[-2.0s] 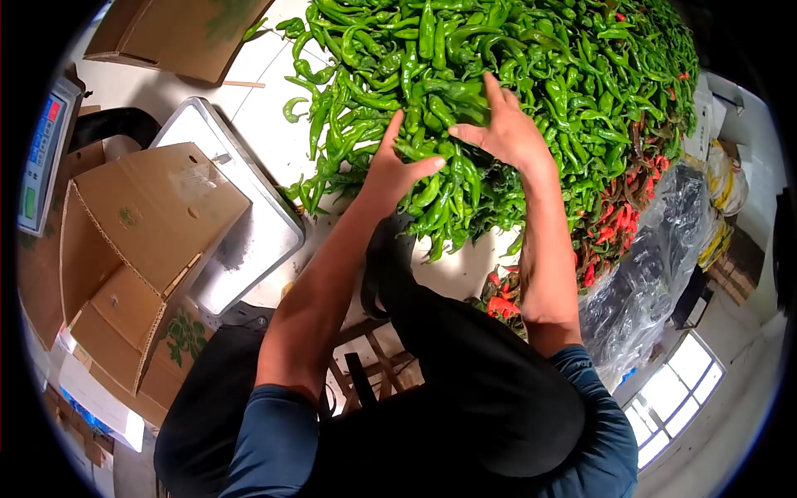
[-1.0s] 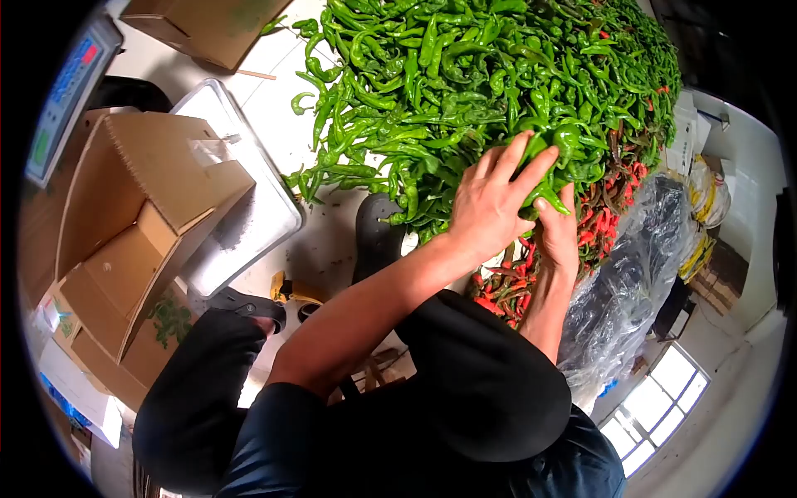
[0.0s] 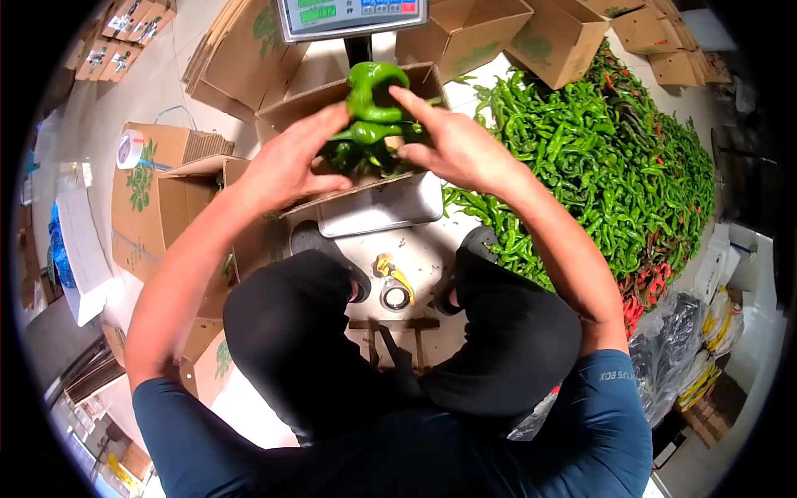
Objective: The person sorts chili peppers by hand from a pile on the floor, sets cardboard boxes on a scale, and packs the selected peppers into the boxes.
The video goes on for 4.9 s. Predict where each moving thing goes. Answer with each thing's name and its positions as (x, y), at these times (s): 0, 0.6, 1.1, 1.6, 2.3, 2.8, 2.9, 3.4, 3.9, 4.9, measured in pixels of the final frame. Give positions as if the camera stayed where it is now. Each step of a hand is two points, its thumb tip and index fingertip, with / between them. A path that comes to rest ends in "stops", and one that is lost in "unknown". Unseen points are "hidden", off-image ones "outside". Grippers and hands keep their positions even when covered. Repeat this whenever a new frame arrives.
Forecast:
bunch of green chili peppers: (371, 121) (386, 143) (386, 143) (386, 143) (386, 143) (386, 143) (386, 143) (386, 143) (386, 143) hidden
bunch of green chili peppers: hidden hidden hidden (524, 229) (529, 231) (534, 236) (532, 236) (534, 245) (569, 240) (372, 144)
left hand: (341, 174)/(343, 115) (385, 151)/(390, 134) (484, 209)/(475, 175) (510, 214)/(493, 185) (525, 231)/(517, 203) (539, 238)/(538, 217) (540, 235)/(540, 215) (543, 244)/(544, 224) (599, 231)/(601, 206) (329, 178)/(344, 128)
right hand: (407, 145)/(399, 88) (541, 199)/(568, 184) (546, 244)/(571, 251) (542, 242)/(568, 241) (530, 240)/(552, 245) (540, 239)/(549, 245) (541, 237)/(548, 243) (547, 242)/(546, 238) (604, 225)/(602, 220) (388, 169)/(409, 126)

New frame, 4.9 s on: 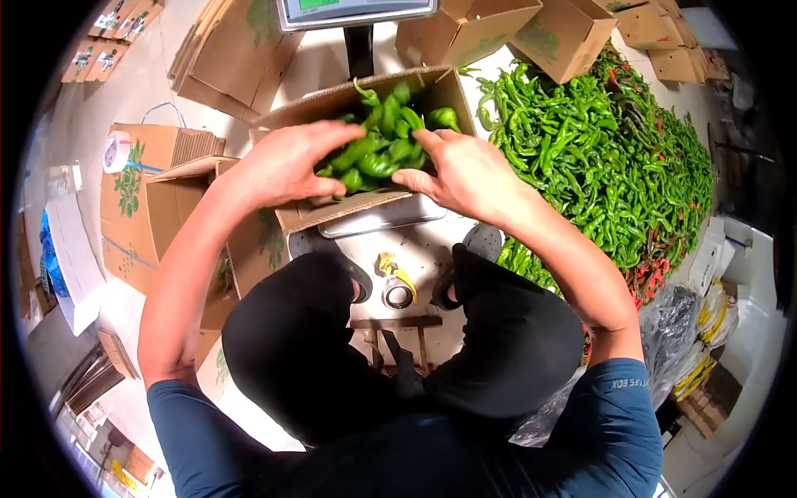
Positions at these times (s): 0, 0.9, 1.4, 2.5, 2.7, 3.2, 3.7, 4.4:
green chili pepper: hidden hidden (494, 165) (472, 176) (462, 175) (518, 165) (454, 166) (317, 179)
curled green chili pepper: (464, 140) (464, 140) (464, 140) (464, 140) (464, 140) (464, 140) (464, 140) (485, 112)
left hand: (337, 183)/(352, 127) (386, 105)/(379, 93) (445, 172)/(444, 123) (458, 305)/(446, 250) (458, 308)/(460, 258) (445, 322)/(466, 271) (455, 335)/(478, 284) (450, 320)/(467, 275)
right hand: (402, 173)/(423, 125) (470, 177)/(479, 156) (459, 186)/(458, 184) (479, 200)/(484, 191) (476, 204)/(477, 197) (534, 182)/(534, 177) (459, 131)/(441, 92) (476, 129)/(479, 118)

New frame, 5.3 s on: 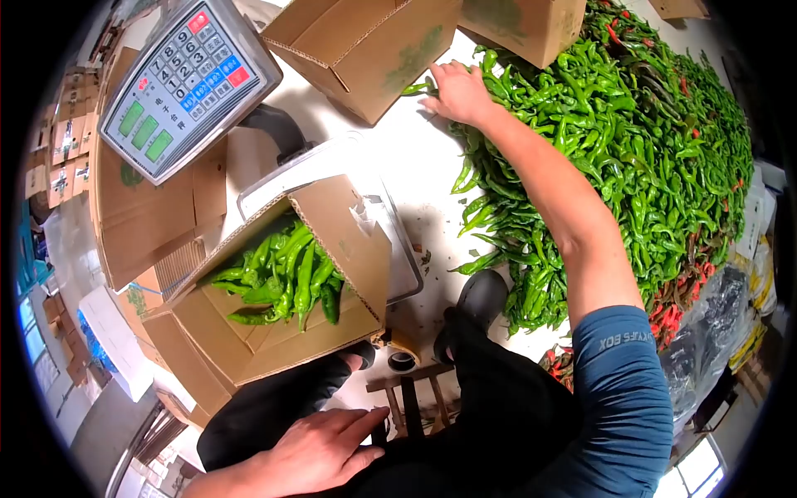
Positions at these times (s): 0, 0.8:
long green chili pepper: (420, 88) (438, 156)
left hand: (384, 452)/(385, 412) (439, 177)/(430, 167)
right hand: (429, 112)/(429, 72) (471, 165)/(461, 147)

